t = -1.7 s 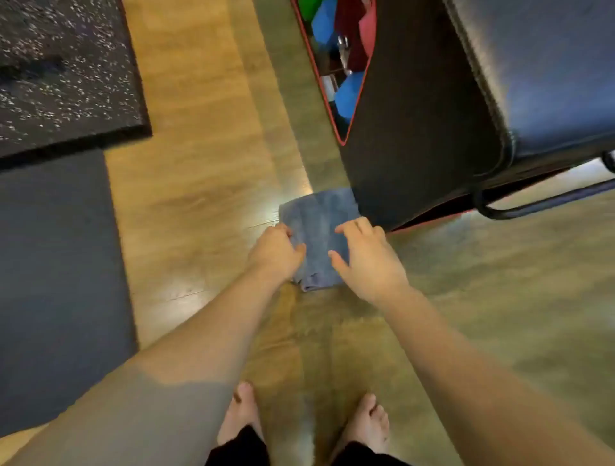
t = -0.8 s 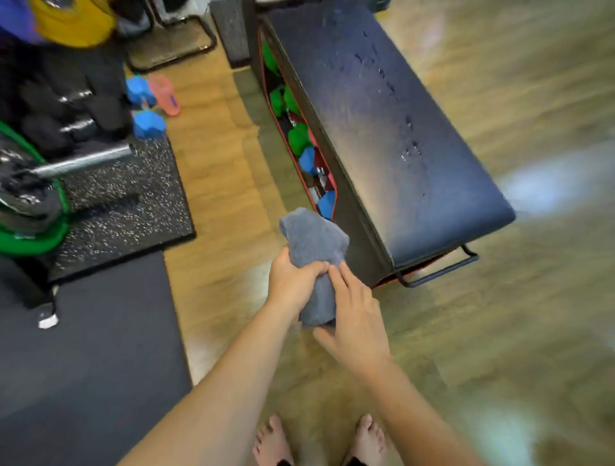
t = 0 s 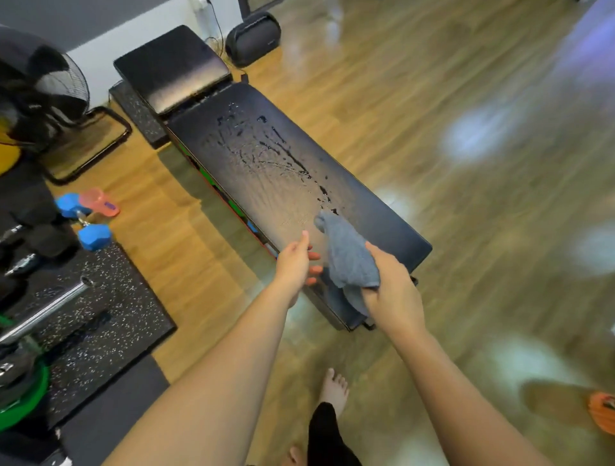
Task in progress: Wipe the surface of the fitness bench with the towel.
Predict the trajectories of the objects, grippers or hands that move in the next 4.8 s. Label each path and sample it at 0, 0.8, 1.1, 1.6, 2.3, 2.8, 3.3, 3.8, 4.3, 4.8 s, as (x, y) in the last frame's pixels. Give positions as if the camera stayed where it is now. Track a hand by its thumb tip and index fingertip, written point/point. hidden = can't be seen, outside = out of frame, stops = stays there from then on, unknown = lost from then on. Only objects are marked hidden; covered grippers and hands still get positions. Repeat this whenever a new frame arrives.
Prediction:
gray-blue towel: (349, 259) (356, 249) (379, 228) (366, 259) (352, 269) (336, 250) (375, 233) (366, 262) (341, 247) (374, 235)
left hand: (306, 232)/(315, 248) (301, 227)/(305, 203) (297, 223)/(299, 211) (296, 223)/(297, 213) (251, 215)/(253, 226) (241, 216)/(245, 234) (236, 225)/(236, 238) (241, 217)/(245, 229) (244, 215)/(246, 226) (244, 195)/(243, 208)
right hand: (358, 275)/(364, 241) (323, 252)/(355, 237) (359, 213)/(384, 203) (346, 262)/(362, 246) (330, 278)/(343, 260) (311, 256)/(325, 237) (355, 222)/(375, 210) (347, 271)/(362, 254) (317, 254)/(330, 236) (359, 226)/(376, 216)

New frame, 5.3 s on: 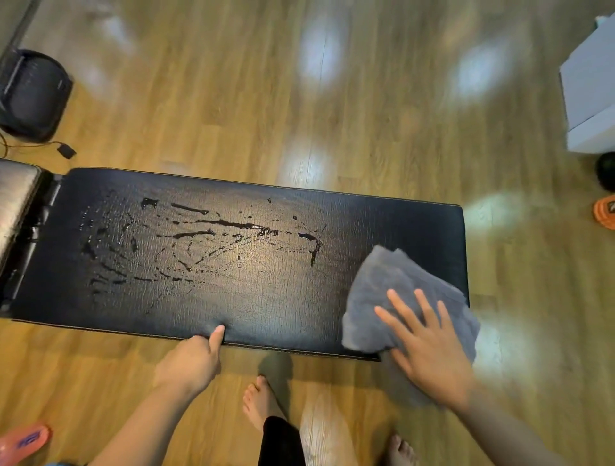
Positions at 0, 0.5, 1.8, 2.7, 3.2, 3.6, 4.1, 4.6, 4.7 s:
gray-blue towel: (408, 315) (357, 273) (410, 270) (423, 252) (427, 321) (393, 264) (438, 272) (359, 321) (377, 319)
left hand: (219, 331)/(209, 373) (230, 341)/(208, 353) (225, 347)/(200, 363) (225, 348)/(201, 359) (239, 352)/(219, 364) (319, 351)/(297, 354) (319, 348)/(296, 350) (279, 360)/(255, 363) (255, 363)/(231, 364)
right hand: (392, 353)/(380, 313) (325, 289)/(328, 254) (380, 269)/(389, 242) (391, 235)/(405, 213) (409, 341)/(404, 306) (361, 268)/(365, 240) (414, 269)/(420, 244) (337, 355)/(329, 320) (356, 350)/(347, 316)

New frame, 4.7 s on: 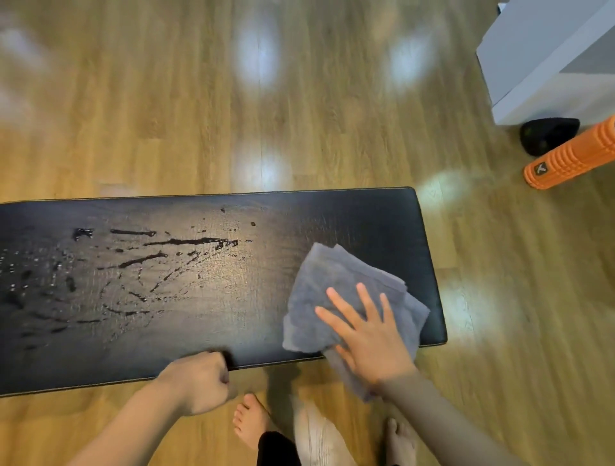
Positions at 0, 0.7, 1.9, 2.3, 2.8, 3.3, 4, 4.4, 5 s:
gray-blue towel: (353, 312) (290, 325) (198, 246) (242, 319) (132, 269) (183, 286) (164, 327) (90, 260) (119, 288)
left hand: (233, 387)/(207, 394) (168, 381)/(143, 390) (154, 402)/(155, 399) (123, 417)/(131, 392) (105, 423)/(121, 392) (38, 400)/(60, 395) outside outside outside
right hand: (337, 348)/(322, 316) (275, 371)/(257, 334) (156, 260)/(158, 227) (230, 362)/(212, 329) (89, 294)/(85, 260) (153, 308)/(152, 277) (145, 372)/(135, 338) (45, 271)/(52, 237) (90, 313)/(93, 282)

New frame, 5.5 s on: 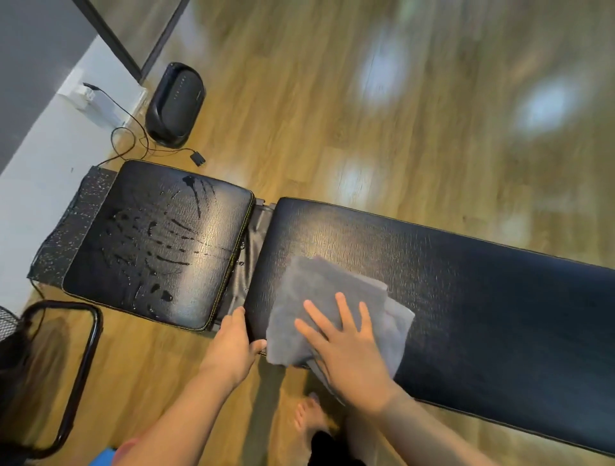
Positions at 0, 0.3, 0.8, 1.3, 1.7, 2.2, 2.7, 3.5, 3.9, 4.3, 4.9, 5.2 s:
gray-blue towel: (338, 322) (400, 310) (319, 309) (359, 260) (334, 338) (328, 251) (394, 305) (398, 325) (338, 271) (421, 337) (325, 320) (383, 297)
left hand: (265, 340)/(243, 310) (264, 339)/(242, 308) (262, 341)/(245, 311) (263, 335)/(242, 304) (260, 338)/(244, 307) (263, 335)/(242, 304) (263, 335)/(243, 306) (264, 339)/(244, 312) (263, 342)/(245, 314) (264, 342)/(244, 312) (261, 342)/(246, 324) (264, 340)/(245, 319)
right hand: (320, 364)/(305, 329) (372, 331)/(366, 299) (289, 343)/(288, 310) (330, 247)/(340, 225) (302, 374)/(300, 334) (301, 247)/(303, 221) (369, 315)/(370, 282) (374, 339)/(371, 305) (307, 279)/(311, 250) (392, 349)/(392, 316) (298, 358)/(293, 324) (355, 306)/(356, 274)

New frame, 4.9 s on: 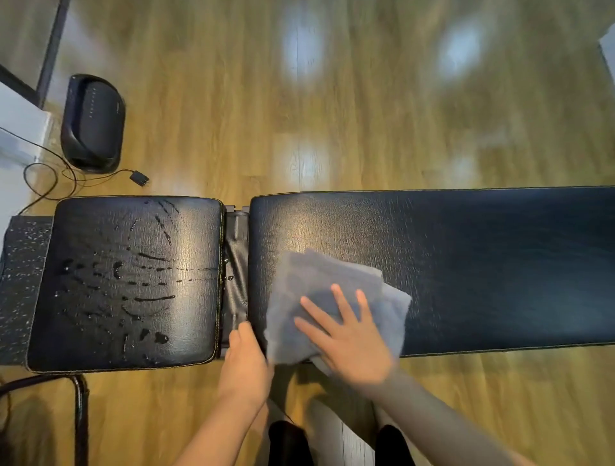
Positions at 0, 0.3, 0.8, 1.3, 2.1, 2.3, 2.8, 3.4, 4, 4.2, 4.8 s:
gray-blue towel: (334, 309) (384, 270) (290, 303) (281, 248) (321, 258) (319, 319) (301, 308) (300, 290) (145, 256) (142, 237) (146, 241)
left hand: (277, 352)/(256, 339) (280, 349)/(254, 334) (278, 362)/(256, 338) (280, 375)/(246, 342) (280, 389)/(250, 347) (270, 387)/(254, 346) (75, 355)/(98, 348) (14, 317)/(46, 319) (31, 319)/(56, 322) (27, 318)/(54, 324) (24, 318)/(52, 323)
right hand: (321, 355)/(304, 324) (359, 287)/(352, 256) (275, 342)/(263, 320) (261, 259)/(243, 233) (294, 269)/(289, 241) (300, 352)/(288, 318) (295, 363)/(306, 329) (300, 353)/(286, 303) (128, 271)/(124, 242) (125, 244)/(121, 217) (130, 251)/(123, 225)

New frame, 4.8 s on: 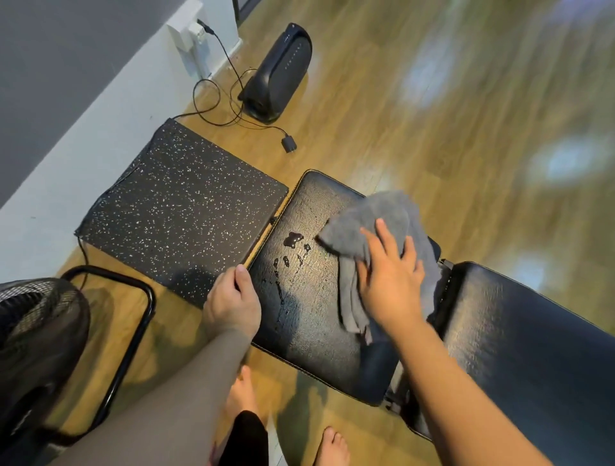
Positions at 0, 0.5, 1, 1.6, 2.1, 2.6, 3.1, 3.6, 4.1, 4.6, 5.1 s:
gray-blue towel: (382, 259) (341, 351) (344, 235) (401, 271) (310, 286) (300, 243) (351, 342) (295, 262) (356, 333) (370, 239) (307, 322)
left hand: (237, 268)/(245, 279) (238, 268)/(243, 275) (238, 268)/(246, 278) (237, 269)/(244, 275) (229, 282)/(252, 274) (213, 289)/(240, 280) (227, 286)/(246, 277) (216, 265)/(246, 278) (224, 278)/(245, 275) (225, 271)/(244, 273) (228, 280)/(244, 282)
right hand: (360, 259)/(362, 229) (322, 383)/(310, 346) (314, 229)/(314, 200) (386, 277)/(391, 244) (276, 315)/(273, 281) (272, 241)/(269, 210) (331, 363)/(326, 323) (265, 274)/(265, 240) (338, 350)/(339, 305) (357, 226)/(362, 197) (268, 329)/(275, 294)

